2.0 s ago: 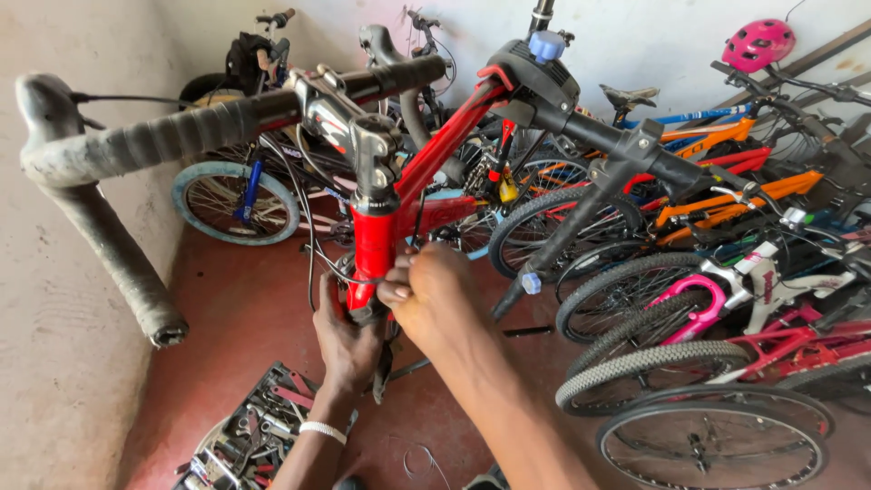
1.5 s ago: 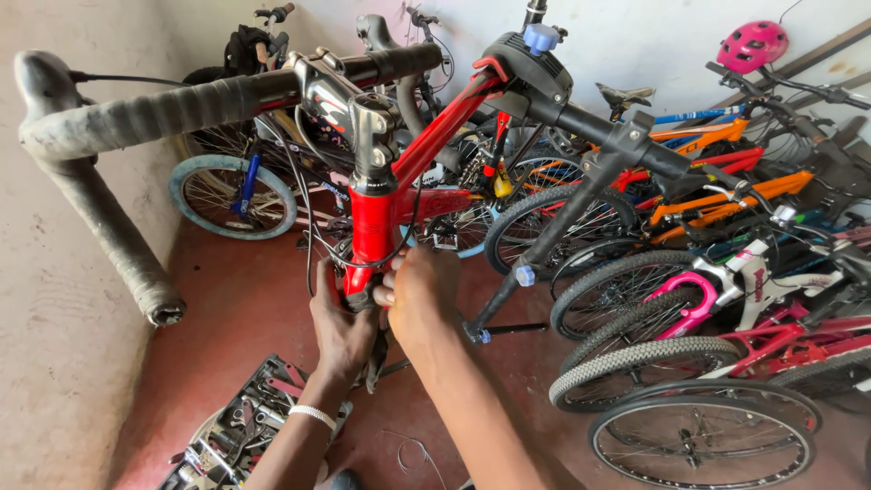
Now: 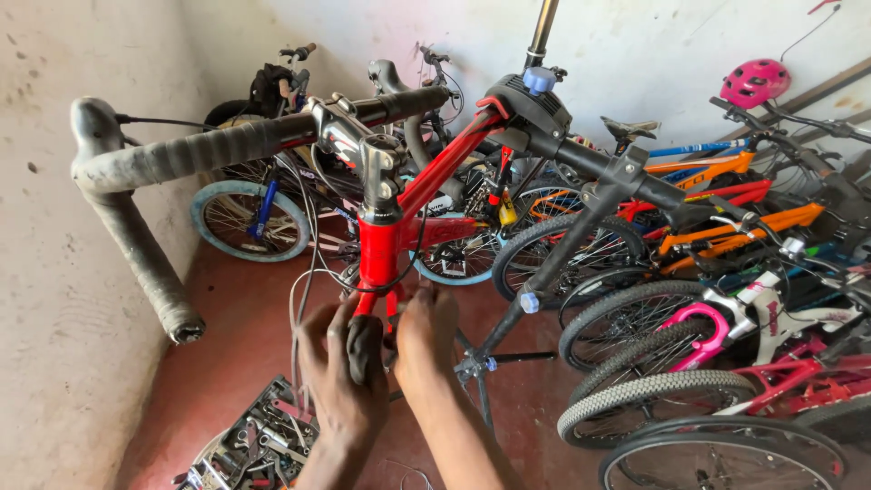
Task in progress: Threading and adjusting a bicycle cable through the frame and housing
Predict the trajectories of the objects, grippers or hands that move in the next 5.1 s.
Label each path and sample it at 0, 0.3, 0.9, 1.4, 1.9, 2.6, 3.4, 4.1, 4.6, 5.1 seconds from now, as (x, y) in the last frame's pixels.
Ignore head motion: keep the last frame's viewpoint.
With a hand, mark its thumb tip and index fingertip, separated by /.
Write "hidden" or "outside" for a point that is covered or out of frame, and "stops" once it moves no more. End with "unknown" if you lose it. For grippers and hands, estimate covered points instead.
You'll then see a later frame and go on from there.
dark cloth rag: (363, 348) (378, 295) (363, 325) (379, 327) (374, 327) (379, 316) (382, 308) stops
red-handled hex key: hidden hidden hidden hidden hidden (424, 242) (432, 256) (421, 261) (414, 265) (417, 257)
left hand: (370, 335)/(349, 290) (385, 292)/(357, 229) (366, 322)/(368, 245) (390, 313)/(363, 255) (397, 322)/(355, 257) (403, 333)/(361, 256) (390, 299)/(362, 249) (382, 295)/(359, 250) (391, 299)/(356, 256) (391, 294)/(355, 253)
right hand: (426, 291)/(406, 294) (424, 274)/(410, 293) (422, 285)/(413, 291) (422, 289)/(411, 296) (414, 288)/(405, 301) (431, 254)/(438, 251) (447, 268)/(448, 270) (422, 269)/(418, 262) (426, 258)/(415, 275) (414, 252)/(412, 255)

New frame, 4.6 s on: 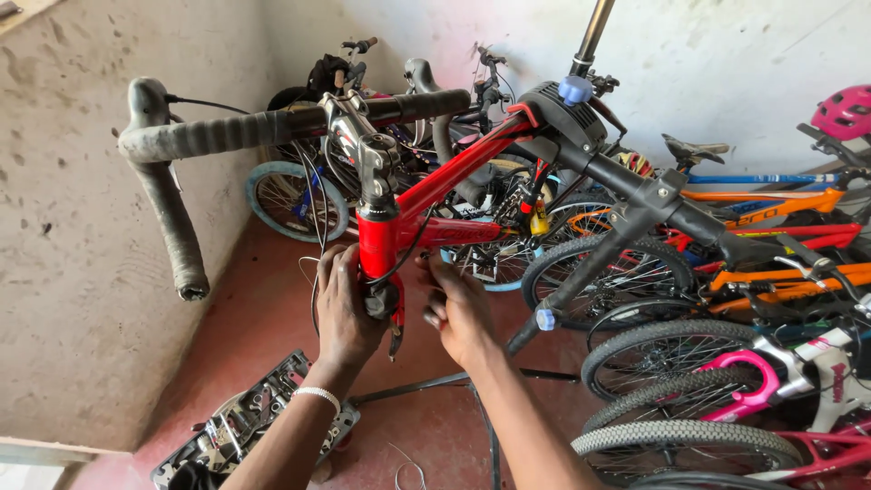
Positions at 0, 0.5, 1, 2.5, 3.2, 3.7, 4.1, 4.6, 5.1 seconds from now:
red-handled hex key: (423, 261) (431, 254) (430, 310) (429, 276) (421, 271) (430, 268) (437, 265) (446, 262) (461, 214)
right hand: (437, 257)/(424, 272) (429, 248)/(426, 252) (430, 284)/(418, 282) (419, 295)/(418, 302) (410, 285)/(417, 287) (383, 303)/(406, 284) (413, 278)/(410, 295) (450, 270)/(443, 265) (446, 222)/(453, 222)

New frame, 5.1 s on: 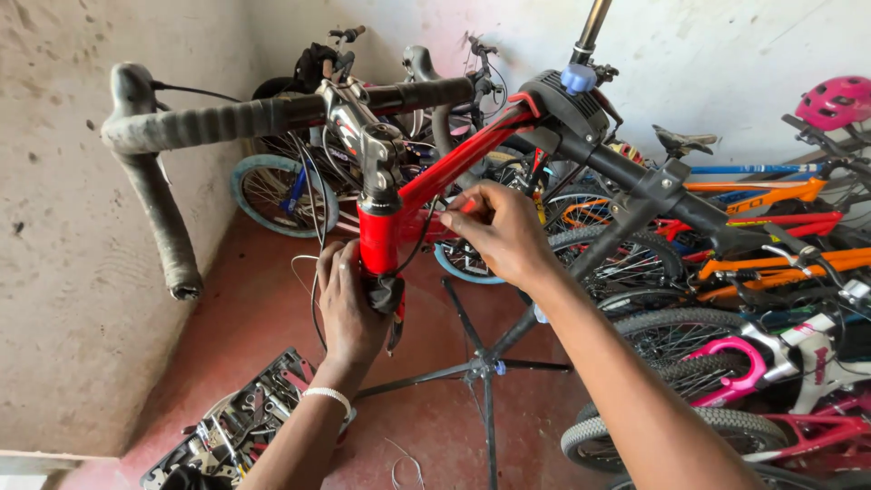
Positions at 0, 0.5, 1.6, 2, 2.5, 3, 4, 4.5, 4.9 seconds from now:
dark cloth rag: (386, 295) (385, 295) (384, 286) (386, 300) (383, 297) (372, 298) (353, 305) (343, 309) (346, 332)
red-handled hex key: (463, 207) (443, 207) (459, 249) (467, 264) (475, 264) hidden hidden hidden hidden
left hand: (399, 275)/(363, 239) (397, 271)/(362, 238) (400, 273)/(362, 233) (400, 275)/(361, 239) (401, 273)/(361, 238) (392, 275)/(361, 241) (389, 309)/(368, 245) (353, 313)/(358, 256) (346, 345)/(356, 322)
right hand: (448, 215)/(455, 215) (427, 208)/(432, 214) (448, 265)/(457, 283) (452, 266)/(443, 261) (461, 260)/(466, 255) (386, 275)/(386, 267) (412, 260)/(406, 271) (414, 280)/(388, 304) (409, 292)/(389, 298)

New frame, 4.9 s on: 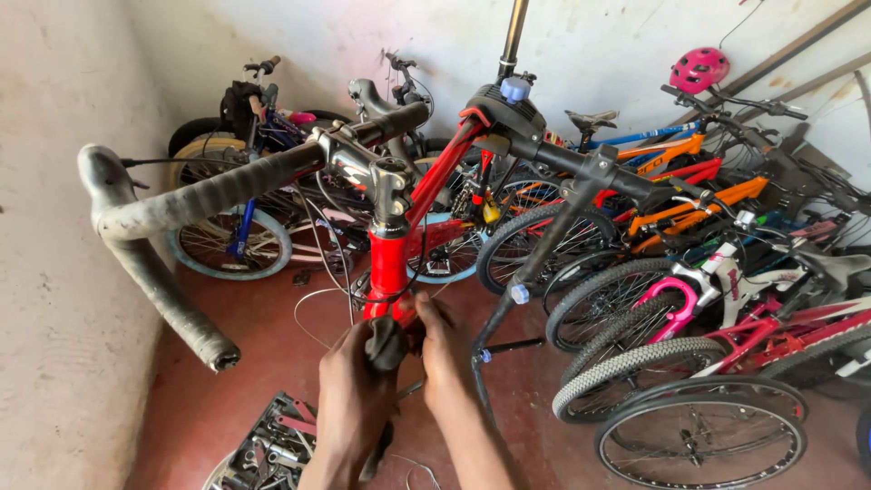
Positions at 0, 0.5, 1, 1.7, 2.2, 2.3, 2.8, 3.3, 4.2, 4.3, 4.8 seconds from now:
dark cloth rag: (385, 347) (405, 337) (410, 334) (405, 312) (375, 300) (356, 281) (360, 285) (364, 292) (361, 300) stops
left hand: (389, 358)/(391, 336) (407, 349)/(406, 315) (408, 346)/(408, 321) (420, 308)/(409, 326) (388, 305)/(387, 319) (382, 269)/(373, 277) (390, 222)/(397, 244) (396, 215)/(397, 245) (393, 210)/(392, 223) (392, 212)/(390, 227) (386, 214)/(392, 231)
right hand: (424, 299)/(406, 309) (416, 289)/(401, 307) (420, 284)/(404, 304) (419, 293)/(401, 313) (420, 300)/(402, 301) (424, 293)/(403, 303) (416, 282)/(414, 295) (431, 274)/(436, 264) (436, 271)/(428, 268) (434, 275)/(426, 274) (404, 282)/(406, 295)

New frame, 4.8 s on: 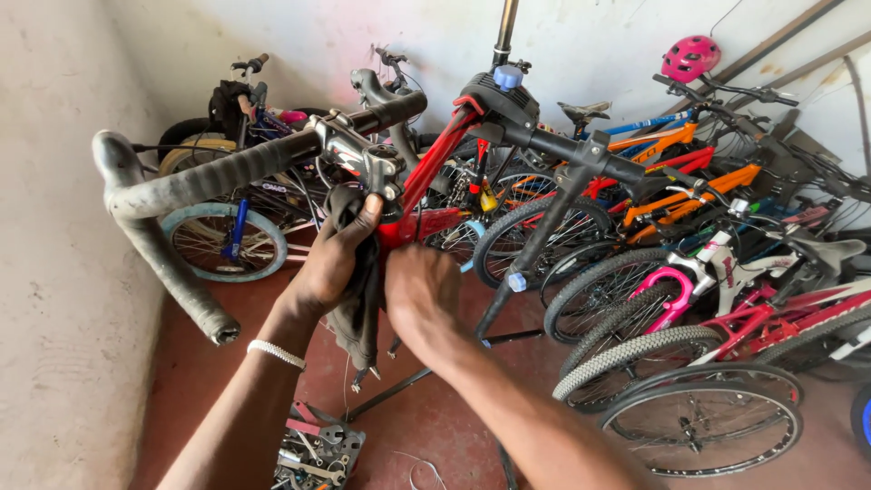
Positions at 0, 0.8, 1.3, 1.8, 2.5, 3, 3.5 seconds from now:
dark cloth rag: (358, 289) (362, 289) (370, 366) (456, 322) (416, 317) (430, 317) (395, 460)
red-handled hex key: (439, 260) (451, 263) hidden hidden hidden hidden (398, 361)
bicycle cable with black housing: (346, 378) (346, 378) (346, 378) (346, 378) (358, 300) (362, 300) (350, 340)
left hand: (387, 204)/(392, 221) (390, 204)/(388, 225) (390, 347)/(395, 343) (446, 358)/(424, 323) (383, 359)/(379, 359) (385, 346)/(389, 357) (379, 382)/(391, 436)
right hand: (406, 273)/(407, 285) (454, 265)/(451, 274) (402, 371)/(392, 344) (456, 321)/(461, 315) (437, 273)/(430, 289) (433, 276)/(434, 278) (387, 372)/(378, 398)

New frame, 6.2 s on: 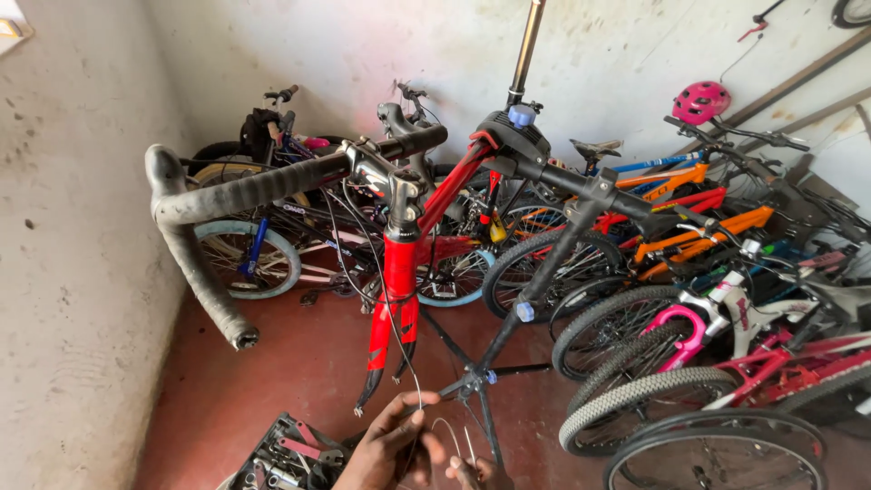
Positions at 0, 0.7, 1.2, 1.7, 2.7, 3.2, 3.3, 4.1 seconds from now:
red-handled hex key: (470, 449) (475, 373) (480, 296) (461, 308) (429, 319) (427, 316) (427, 310) (422, 282)
bicycle cable with black housing: (406, 357) (388, 363) (366, 388) (276, 397) (292, 400) (287, 400) (292, 398) (330, 377)
left hand: (416, 413)/(435, 399) (430, 378)/(442, 392) (398, 444)/(403, 446) (269, 460)/(306, 468) (301, 461)/(330, 469) (295, 453)/(327, 459) (303, 451)/(330, 451) (353, 422)/(376, 417)
right hand: (456, 464)/(456, 478) (456, 362)/(453, 315) (446, 305)/(440, 302) (434, 304)/(421, 306) (422, 294)/(415, 299) (423, 291)/(415, 302) (427, 288)/(418, 300) (433, 286)/(430, 274)

